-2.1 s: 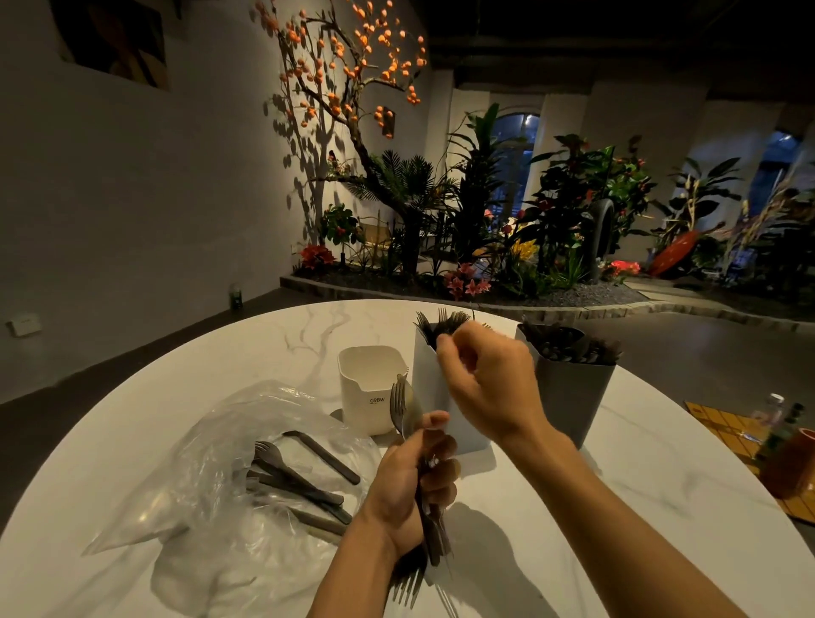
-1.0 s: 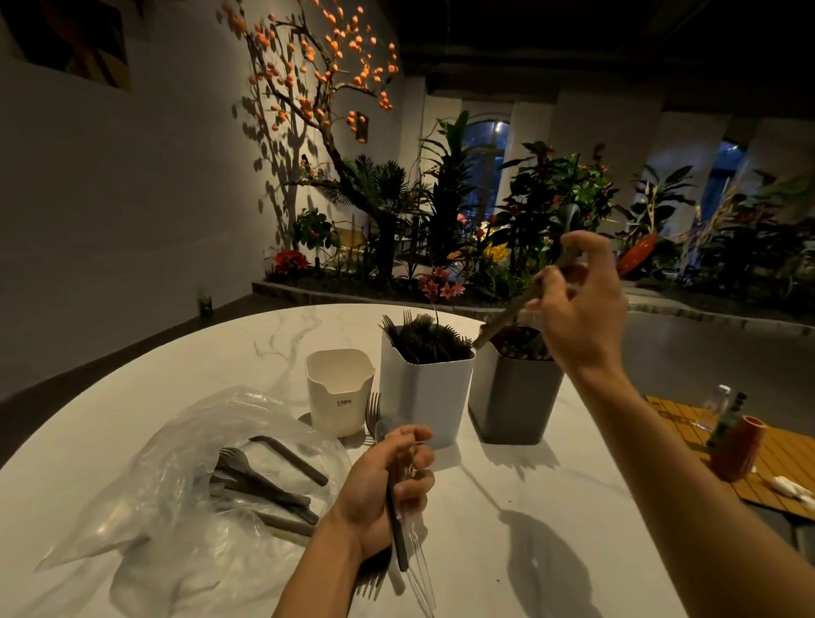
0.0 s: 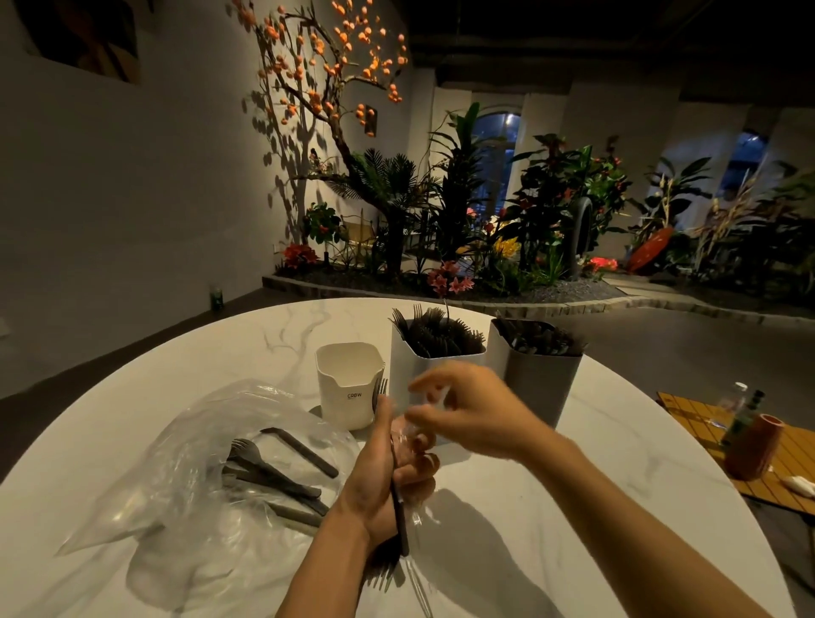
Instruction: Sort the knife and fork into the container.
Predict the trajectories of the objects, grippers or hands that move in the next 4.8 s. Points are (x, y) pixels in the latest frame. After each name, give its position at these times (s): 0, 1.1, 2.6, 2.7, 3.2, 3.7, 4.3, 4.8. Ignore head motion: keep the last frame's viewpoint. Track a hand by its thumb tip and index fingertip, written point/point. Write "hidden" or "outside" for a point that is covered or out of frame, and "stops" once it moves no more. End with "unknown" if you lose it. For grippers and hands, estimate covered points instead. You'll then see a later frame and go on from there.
black plastic fork: (392, 468) (357, 468) (352, 464) (351, 462) (334, 457) (331, 459) (339, 456) (344, 454)
clear plastic spoon: (407, 465) (354, 336) (359, 350) hidden hidden hidden hidden hidden
clear plastic utensil: hidden (416, 501) (409, 497) (409, 495) (393, 477) (378, 485) (355, 347) hidden
left hand: (389, 394)/(440, 409) (348, 409)/(374, 413) (356, 432)/(369, 410) (353, 431)/(366, 414) (338, 432)/(348, 408) (333, 428)/(344, 405) (342, 426)/(353, 402) (347, 428)/(362, 406)
right hand: (408, 403)/(406, 385) (353, 310)/(352, 314) (368, 339)/(353, 327) (362, 364)/(347, 350) (372, 452)/(373, 441) (365, 468)/(367, 459) (355, 335)/(345, 312) (363, 373)/(349, 367)

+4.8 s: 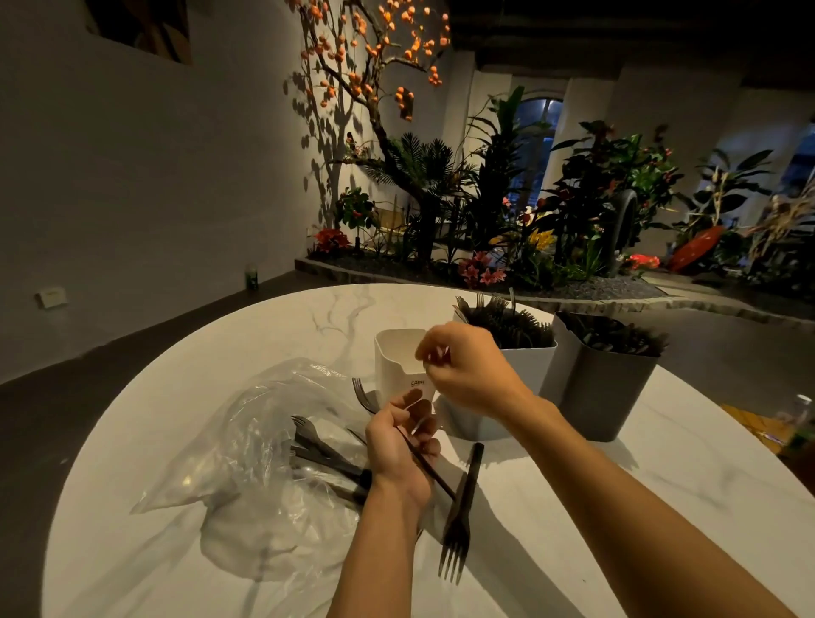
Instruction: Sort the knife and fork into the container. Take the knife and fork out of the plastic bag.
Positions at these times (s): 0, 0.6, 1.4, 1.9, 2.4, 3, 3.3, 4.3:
clear plastic bag: (267, 468) (267, 468) (267, 468) (267, 468) (267, 468) (267, 468) (267, 468) (307, 516)
black plastic fork: (405, 441) (415, 446) (464, 458) (489, 465) (485, 457) (551, 279) (518, 302) hidden
black plastic fork: (462, 510) (477, 498) (482, 468) (494, 469) (490, 461) (554, 276) (521, 302) hidden
left hand: (409, 415)/(424, 394) (391, 379)/(435, 398) (470, 397)/(493, 403) (484, 397)/(525, 420) (468, 398)/(517, 413) (456, 399)/(503, 427) (459, 399)/(507, 429) (339, 444)/(334, 437)
right hand: (430, 361)/(415, 353) (497, 493)/(478, 485) (468, 444)/(462, 438) (475, 449)/(476, 438) (479, 435)/(476, 431) (535, 302)/(533, 286) (511, 335)/(543, 267) (359, 481)/(352, 445)

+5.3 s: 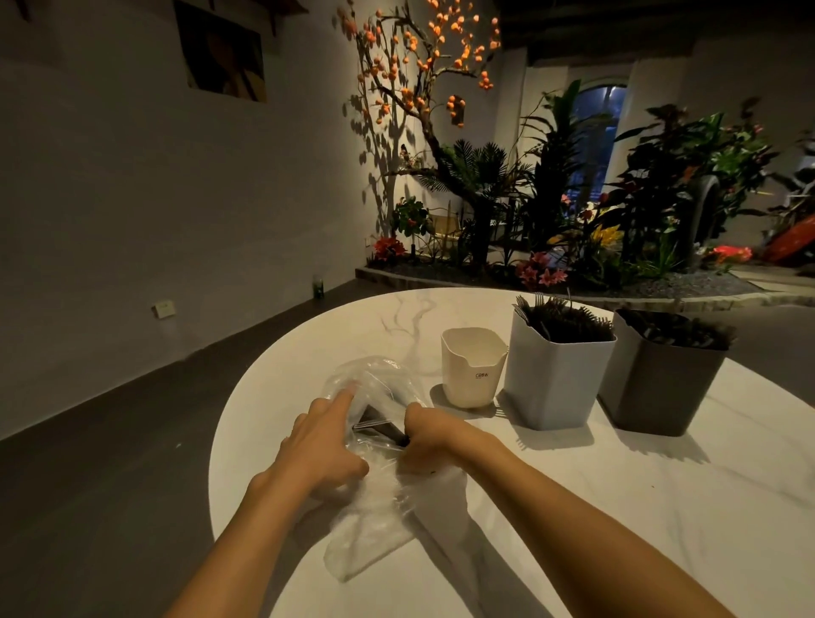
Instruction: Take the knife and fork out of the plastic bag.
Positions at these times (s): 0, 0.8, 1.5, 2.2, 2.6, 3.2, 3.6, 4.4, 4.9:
clear plastic bag: (379, 465) (377, 465) (370, 459) (383, 461) (382, 452) (383, 449) (380, 460) (393, 469) (372, 432)
bunch of plastic cutlery: (387, 429) (394, 439) (372, 411) (379, 411) (379, 408) (379, 401) (400, 431) (411, 422) (419, 422)
left hand: (364, 467)/(358, 382) (370, 464)/(364, 383) (350, 442)/(344, 372) (370, 419)/(339, 366) (343, 412)/(330, 367) (361, 411)/(334, 373) (363, 403)/(339, 369) (390, 461)/(356, 365) (438, 502)/(428, 486)
right hand: (407, 462)/(408, 443) (391, 457)/(399, 425) (339, 435)/(370, 411) (356, 451)/(374, 412) (346, 430)/(372, 412) (359, 427)/(382, 398) (367, 441)/(373, 420) (385, 417)/(381, 402) (397, 412)/(394, 414)

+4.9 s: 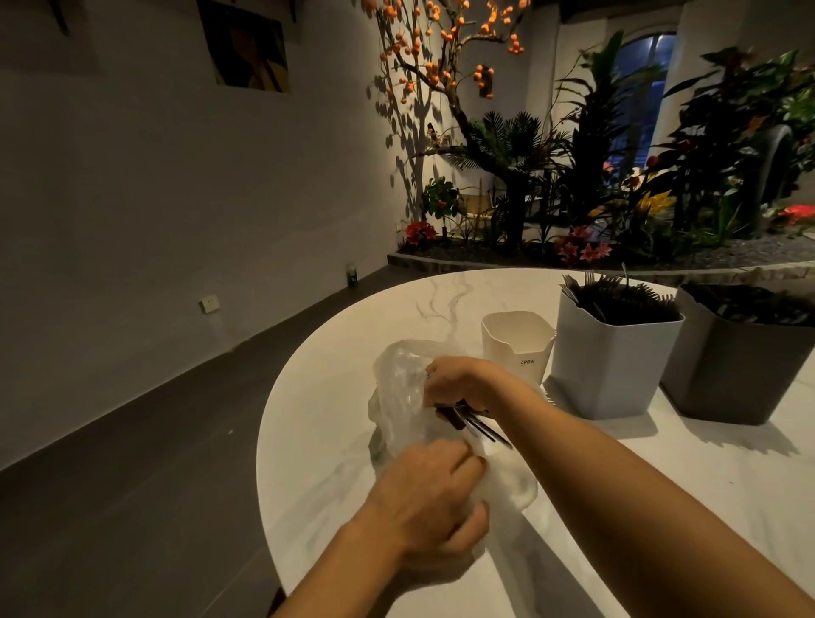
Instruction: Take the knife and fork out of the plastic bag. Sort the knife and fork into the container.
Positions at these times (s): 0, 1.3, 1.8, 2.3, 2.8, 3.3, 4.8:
clear plastic bag: (414, 427) (455, 416) (478, 447) (488, 465) (425, 433) stops
bunch of plastic cutlery: (463, 415) (561, 454) (575, 464) (636, 454) (720, 391) (624, 441) hidden
left hand: (486, 498)/(474, 480) (494, 472)/(491, 474) (459, 381)/(465, 354) (460, 369)/(459, 381) (651, 332)/(608, 360) (643, 366)/(636, 383) unknown
right hand: (437, 402)/(435, 405) (502, 438)/(513, 441) (525, 454)/(521, 450) (578, 430)/(549, 424) (686, 366)/(648, 362) (585, 407)/(567, 395) (455, 382)/(451, 353)

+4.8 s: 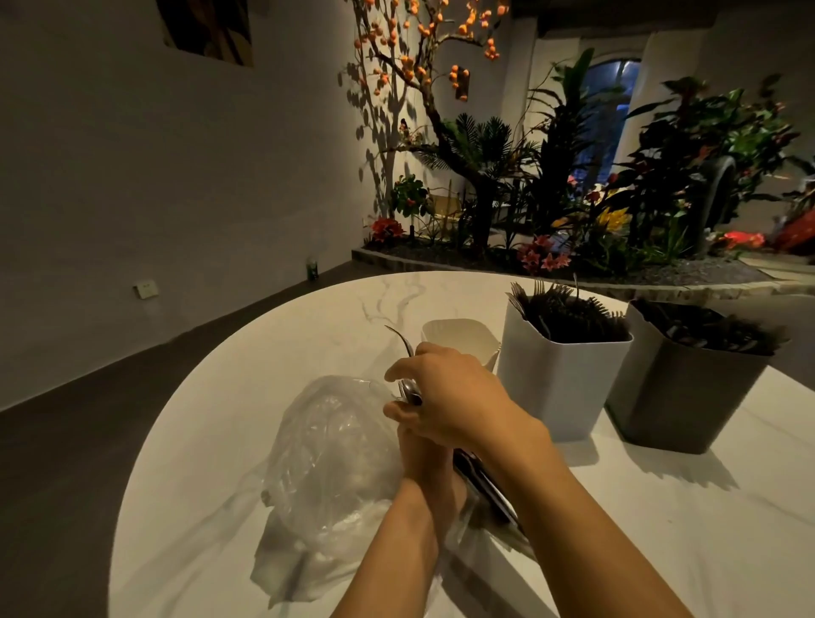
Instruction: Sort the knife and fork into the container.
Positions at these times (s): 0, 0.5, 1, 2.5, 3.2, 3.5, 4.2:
bunch of plastic cutlery: hidden hidden (472, 451) (459, 453) (443, 437) (442, 437) (457, 458)
clear plastic spoon: hidden hidden outside outside outside (518, 597) (469, 369)
black plastic fork: hidden hidden (432, 357) (416, 356) stops
right hand: (380, 401)/(380, 365) (410, 373)/(404, 361) (451, 330)/(437, 313) (476, 383)/(468, 386) (491, 613)/(505, 584) (469, 526)/(484, 532) (486, 366)/(459, 350)

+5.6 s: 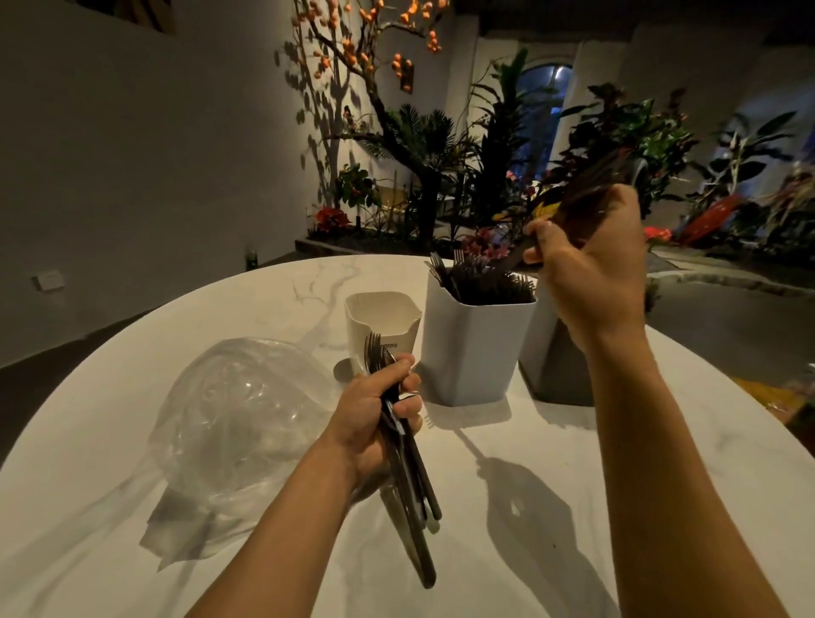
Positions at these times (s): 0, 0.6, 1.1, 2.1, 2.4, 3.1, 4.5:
bunch of plastic cutlery: (400, 446) (401, 441) (393, 443) (389, 431) (391, 429) (388, 422) (387, 430)
black plastic fork: (560, 217) (489, 271) hidden hidden hidden hidden hidden
black plastic fork: hidden hidden hidden (414, 362) (454, 332) (550, 246) hidden
left hand: (415, 362)/(416, 363) (411, 360)/(413, 360) (409, 370)/(413, 372) (410, 354)/(450, 362) (421, 360)/(445, 368) (405, 355)/(434, 357) (414, 355)/(428, 358)
right hand: (539, 219)/(571, 190) (488, 289)/(487, 248) (379, 340)/(403, 347) (430, 320)/(427, 329) (477, 280)/(473, 283) (559, 208)/(558, 215) (392, 332)/(422, 352)

